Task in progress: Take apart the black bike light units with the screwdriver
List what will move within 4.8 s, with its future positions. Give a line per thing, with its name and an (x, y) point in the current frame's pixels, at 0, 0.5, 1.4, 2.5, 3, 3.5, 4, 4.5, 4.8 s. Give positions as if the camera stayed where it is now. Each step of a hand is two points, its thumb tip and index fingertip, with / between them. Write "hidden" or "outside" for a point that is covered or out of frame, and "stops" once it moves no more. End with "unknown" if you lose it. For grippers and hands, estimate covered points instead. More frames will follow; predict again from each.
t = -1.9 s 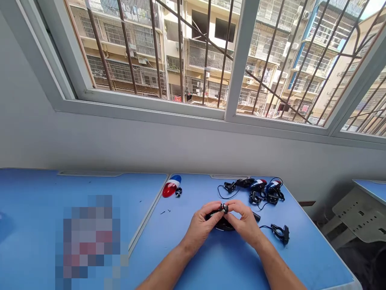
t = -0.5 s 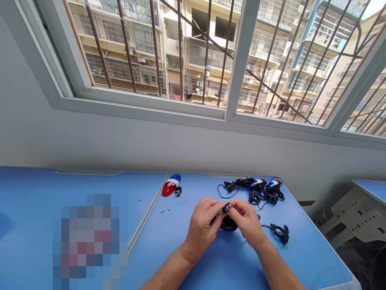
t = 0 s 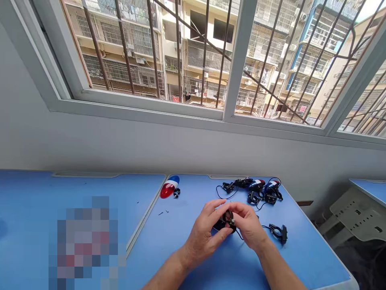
black ring clamp: (228, 217) (226, 224) (225, 223) (229, 214) (233, 220) (205, 170) (197, 188) (193, 188) (193, 188)
left hand: (194, 224)/(200, 203) (191, 229)/(202, 218) (191, 227)/(199, 234) (189, 217)/(196, 220) (180, 216)/(191, 222) (168, 174)/(170, 171) (161, 188)/(159, 189) (162, 186)/(162, 185) (196, 206)/(201, 210)
right hand: (192, 212)/(189, 210) (191, 222)/(187, 221) (190, 224)/(188, 228) (193, 213)/(191, 214) (193, 215)/(191, 211) (202, 206)/(202, 198) (199, 207)/(199, 201) (198, 208)/(199, 201) (210, 190)/(202, 195)

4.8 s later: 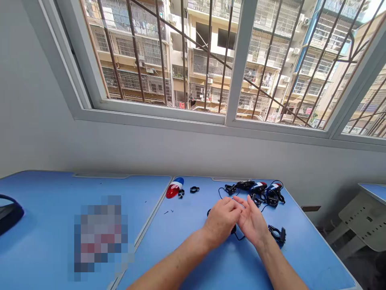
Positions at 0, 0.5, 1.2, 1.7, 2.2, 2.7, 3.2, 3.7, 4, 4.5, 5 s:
black oval bike light with wired switch: (232, 229) (232, 229) (232, 229) (232, 229) (232, 229) (223, 225) (210, 214) (210, 217) (211, 219) (214, 222) (210, 206)
black-handled screwdriver: (253, 216) (253, 216) (253, 216) (253, 216) (253, 216) (249, 215) (246, 213) (245, 209) (252, 200) (255, 179) (238, 191)
left hand: (197, 207)/(202, 211) (200, 210)/(204, 221) (157, 184)/(162, 187) (165, 185)/(164, 181) (167, 185)/(168, 187) (187, 232)/(196, 213) (183, 224)/(187, 207) (183, 225)/(191, 206) (184, 226)/(192, 208) (185, 227)/(192, 210) (186, 231)/(193, 212)
right hand: (211, 192)/(203, 196) (212, 192)/(201, 196) (205, 199)/(202, 196) (200, 204)/(198, 198) (198, 207)/(194, 197) (200, 206)/(199, 190) (214, 210)/(212, 206) (212, 206)/(209, 207) (213, 196)/(216, 195) (215, 174)/(220, 173) (209, 191)/(213, 186)

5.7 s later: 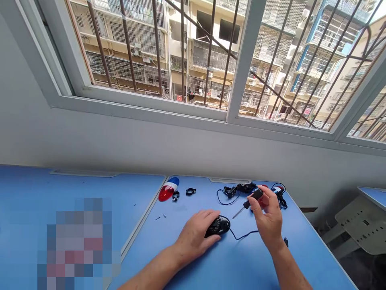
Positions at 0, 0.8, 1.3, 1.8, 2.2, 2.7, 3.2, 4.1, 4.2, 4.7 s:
black-handled screwdriver: (251, 201) (239, 205) (236, 204) (238, 207) (238, 207) (239, 206) (239, 207) stops
right hand: (215, 198)/(220, 188) (204, 204)/(205, 191) (202, 207)/(202, 192) (203, 206)/(202, 195) (203, 208)/(203, 195) (205, 206)/(205, 193) (203, 207)/(203, 196) (203, 209)/(201, 197) (202, 209)/(201, 197) (203, 210)/(200, 200)

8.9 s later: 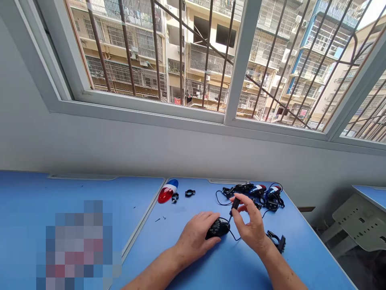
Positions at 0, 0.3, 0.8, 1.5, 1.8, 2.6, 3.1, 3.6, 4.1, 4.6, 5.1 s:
black oval bike light with wired switch: (218, 228) (218, 228) (218, 227) (218, 227) (218, 228) (215, 227) (218, 229) (221, 231) (224, 233) (228, 233) (223, 237)
black-handled screwdriver: (235, 205) (235, 206) (235, 206) (236, 206) (238, 205) (243, 203) (242, 205) (243, 203) (242, 202) (241, 203) (240, 205)
left hand: (182, 237)/(189, 217) (183, 236)/(190, 217) (182, 236)/(190, 218) (183, 236)/(190, 218) (182, 236)/(190, 218) (180, 238)/(186, 211) (159, 252)/(189, 219) unknown
right hand: (203, 208)/(201, 194) (200, 208)/(200, 196) (200, 208)/(201, 195) (204, 207)/(202, 194) (205, 206)/(204, 193) (210, 204)/(213, 191) (208, 204)/(210, 191) (208, 203)/(210, 190) (208, 200)/(207, 187) (206, 201)/(205, 189) (203, 203)/(201, 193)

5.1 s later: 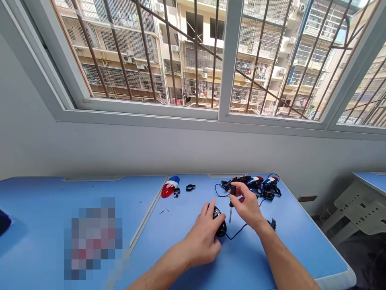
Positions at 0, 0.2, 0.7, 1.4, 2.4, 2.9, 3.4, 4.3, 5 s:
black oval bike light with wired switch: (220, 223) (217, 217) (216, 218) (210, 217) stops
black-handled screwdriver: (233, 193) (233, 192) (236, 188) (229, 192) (223, 194) stops
left hand: (181, 240)/(192, 220) (191, 229)/(190, 227) (177, 228)/(184, 203) (177, 223)/(183, 211) (178, 226)/(183, 217) stops
right hand: (199, 194)/(197, 185) (200, 193)/(198, 184) (203, 189)/(205, 178) (202, 194)/(203, 183) (196, 198)/(195, 188) stops

